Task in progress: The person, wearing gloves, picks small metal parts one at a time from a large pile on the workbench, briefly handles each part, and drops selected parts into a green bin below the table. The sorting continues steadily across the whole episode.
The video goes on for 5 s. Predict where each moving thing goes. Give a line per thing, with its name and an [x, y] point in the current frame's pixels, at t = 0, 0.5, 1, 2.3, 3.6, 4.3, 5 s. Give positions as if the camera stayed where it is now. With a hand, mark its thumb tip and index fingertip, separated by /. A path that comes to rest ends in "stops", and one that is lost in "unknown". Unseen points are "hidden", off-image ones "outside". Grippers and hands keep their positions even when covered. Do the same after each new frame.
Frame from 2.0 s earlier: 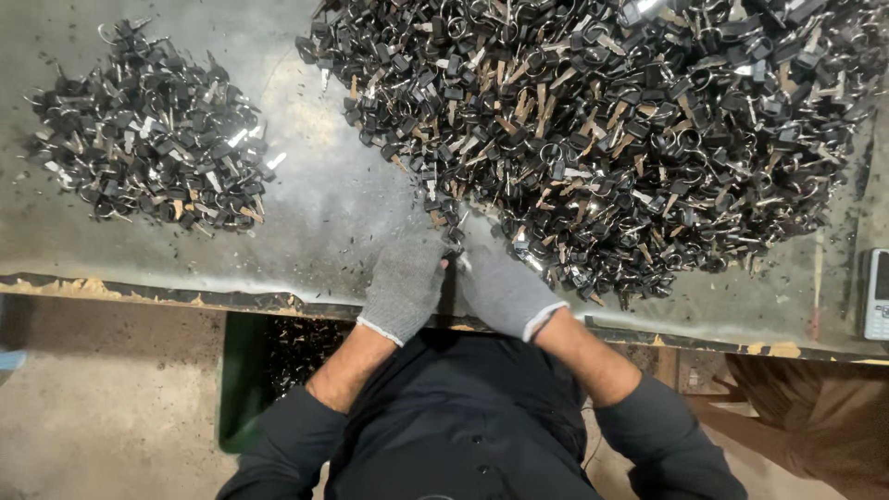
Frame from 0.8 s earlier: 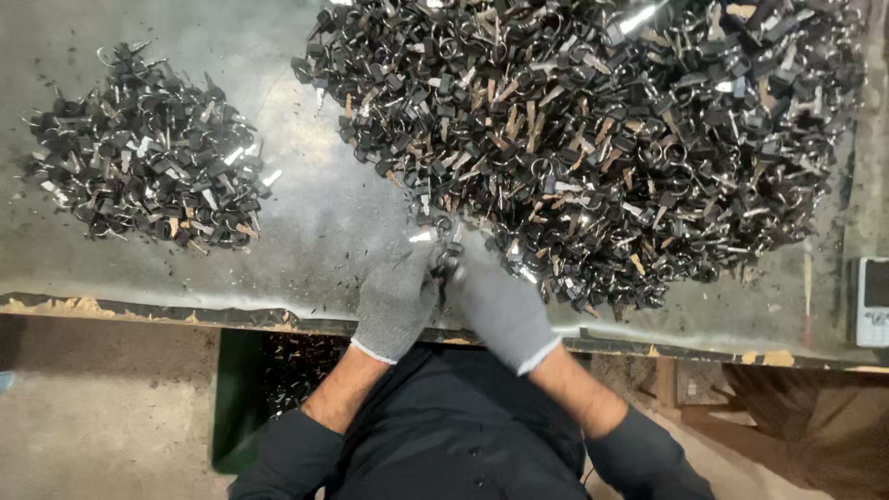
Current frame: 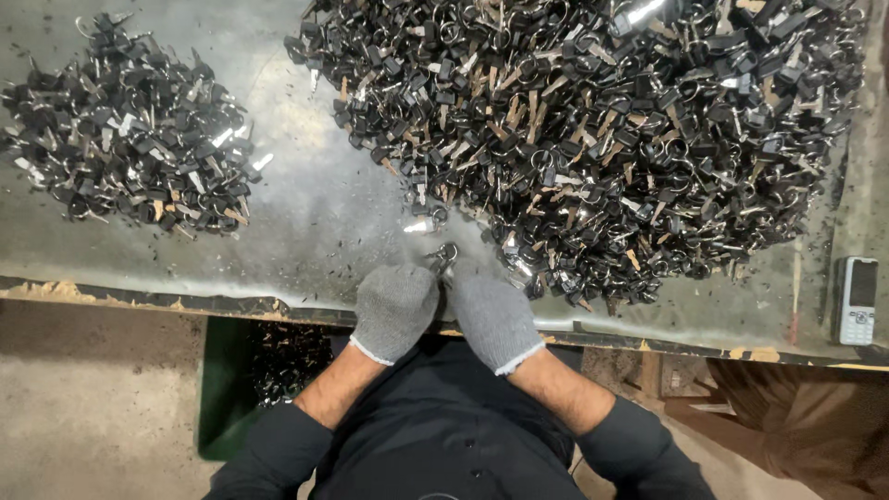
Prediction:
black-headed keys on ring: [442, 257] [510, 264] [461, 255] [174, 265] stops
black-headed keys on ring: hidden hidden hidden [454, 239] [445, 257] [481, 258] [466, 257]
left hand: [429, 280]/[422, 285] [502, 269]/[498, 259] [449, 267]/[457, 256] [441, 271]/[456, 257] [448, 263]/[447, 253] [465, 265]/[469, 258] [451, 268]/[449, 264]
right hand: [461, 290]/[472, 284] [503, 315]/[509, 292] [465, 280]/[474, 265] [473, 279]/[478, 272] [477, 278]/[493, 279] [492, 287]/[505, 289] [488, 274]/[492, 264]

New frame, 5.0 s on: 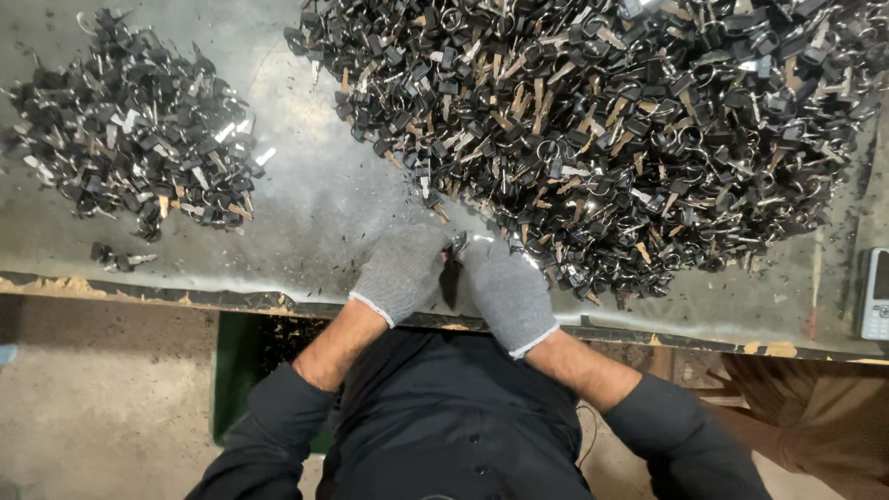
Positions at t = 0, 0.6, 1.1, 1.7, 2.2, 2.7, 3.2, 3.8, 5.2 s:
black-headed keys on ring: [456, 246] [454, 245] [453, 246] [451, 245] [455, 243] [446, 253] [452, 252] [243, 198] [243, 198]
left hand: [440, 258]/[438, 254] [433, 254]/[448, 237] [434, 264]/[446, 242] [430, 260]/[445, 236] [432, 263]/[446, 241] [437, 267]/[428, 259] [436, 269]/[430, 268] [452, 250]/[451, 229] [427, 253]/[430, 239]
right hand: [481, 264]/[485, 253] [468, 269]/[484, 262] [466, 264]/[479, 251] [467, 270]/[477, 242] [473, 276]/[480, 265] [470, 280]/[478, 248] [469, 265]/[481, 257] [466, 281]/[480, 218] [462, 265]/[478, 255]

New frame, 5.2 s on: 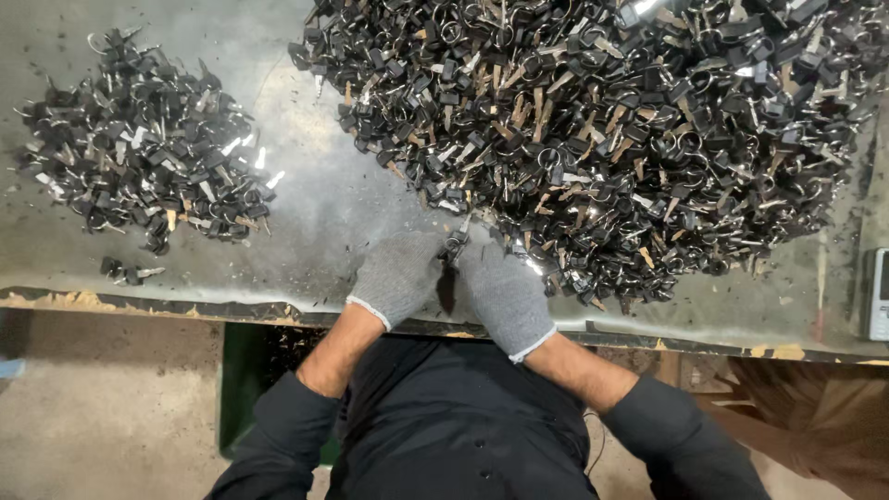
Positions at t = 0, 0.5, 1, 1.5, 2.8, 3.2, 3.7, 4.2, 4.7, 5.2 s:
left hand: [432, 262]/[434, 249] [437, 262]/[439, 244] [431, 261]/[446, 229] [433, 261]/[443, 231] [429, 266]/[429, 240] [434, 275]/[431, 270] [437, 268]/[426, 266] [444, 295]/[419, 291] [446, 255]/[440, 231] [437, 261]/[441, 244]
right hand: [467, 274]/[483, 263] [468, 272]/[477, 230] [461, 272]/[473, 258] [470, 277]/[479, 228] [459, 255]/[474, 241] [471, 281]/[479, 271] [459, 276]/[473, 258] [466, 281]/[480, 270] [471, 286]/[486, 265] [457, 276]/[474, 267]

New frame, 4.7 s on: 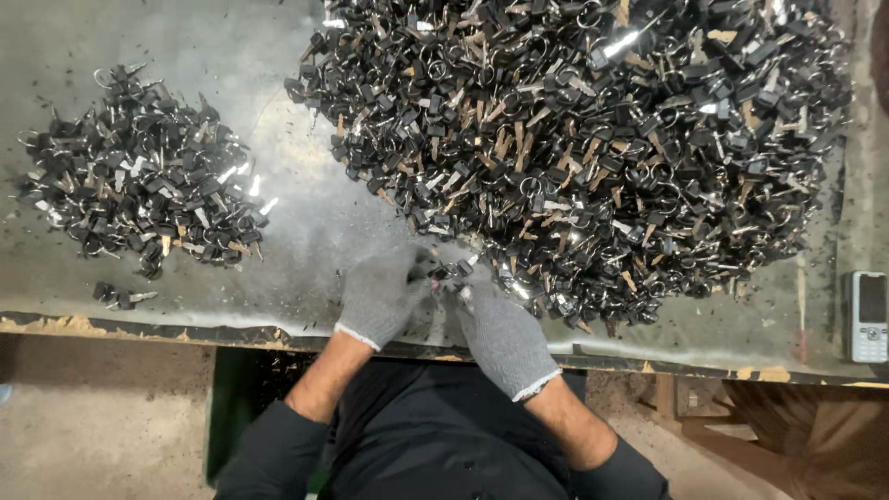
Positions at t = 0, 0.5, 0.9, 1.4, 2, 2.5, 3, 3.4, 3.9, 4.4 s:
black-headed keys on ring: [444, 271] [440, 271] [439, 261] [444, 259] [442, 273] [354, 264] [252, 253] stops
black-headed keys on ring: hidden hidden hidden hidden hidden hidden [419, 261] [430, 277] [435, 272] [442, 267]
left hand: [434, 280]/[429, 256] [426, 286]/[430, 269] [427, 289]/[430, 261] [422, 290]/[437, 267] [424, 300]/[420, 295] [401, 255]/[393, 253] [420, 289]/[414, 248] [429, 289]/[419, 268] [420, 293]/[418, 280] [420, 290]/[430, 265]
right hand: [459, 310]/[474, 289] [445, 301]/[462, 292] [450, 288]/[469, 286] [457, 295]/[469, 278] [460, 301]/[464, 285] [454, 298]/[462, 263] [457, 312]/[477, 289] [446, 319]/[456, 281] [448, 308]/[464, 294] [459, 295]/[463, 284]

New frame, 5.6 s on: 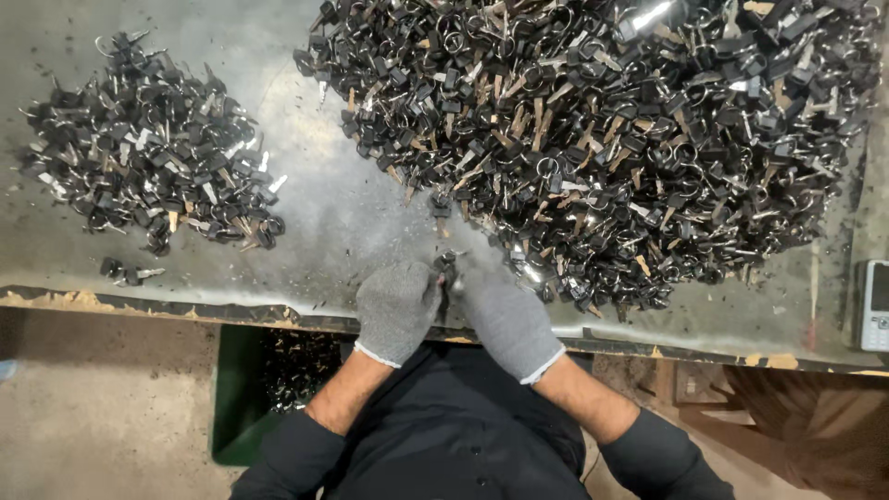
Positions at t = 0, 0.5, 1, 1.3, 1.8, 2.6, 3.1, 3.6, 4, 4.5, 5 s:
black-headed keys on ring: [446, 264] [450, 267] [452, 267] [448, 259] [456, 254] [449, 250] [446, 254] [457, 245] [450, 262] stops
left hand: [438, 281]/[430, 281] [440, 276]/[454, 251] [456, 278]/[463, 256] [436, 269]/[439, 253] [434, 278]/[440, 268] [437, 271]/[441, 260] [437, 271]/[443, 242] [433, 270]/[445, 258] [440, 274]/[434, 266] [432, 267]/[447, 249] [441, 276]/[440, 243]
right hand: [466, 301]/[475, 279] [457, 315]/[472, 306] [466, 309]/[479, 310] [463, 283]/[471, 234] [470, 291]/[472, 270] [472, 271]/[480, 262] [464, 280]/[466, 233] [455, 290]/[465, 271] [458, 291]/[473, 278] [467, 306]/[473, 277] [476, 282]/[494, 264]

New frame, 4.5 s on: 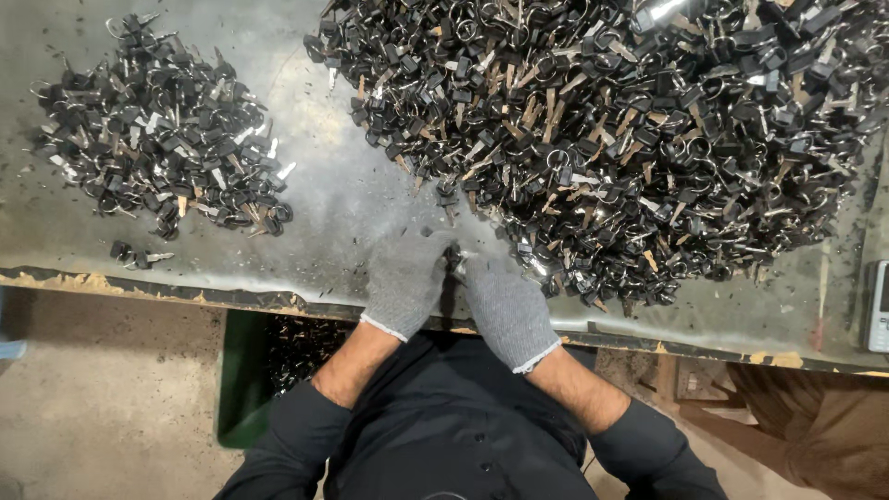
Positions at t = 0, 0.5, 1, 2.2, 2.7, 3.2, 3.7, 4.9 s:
black-headed keys on ring: [453, 257] [453, 254] [454, 256] [296, 201] stops
black-headed keys on ring: [446, 196] [446, 196] [446, 196] [449, 234] [455, 241] [457, 235] [462, 236] [465, 231]
right hand: [470, 293]/[477, 265] [480, 270]/[498, 252] [457, 297]/[463, 294] [487, 284]/[488, 269] [474, 270]/[483, 258] [466, 267]/[474, 254] [476, 261]/[478, 247] [473, 265]/[484, 255]

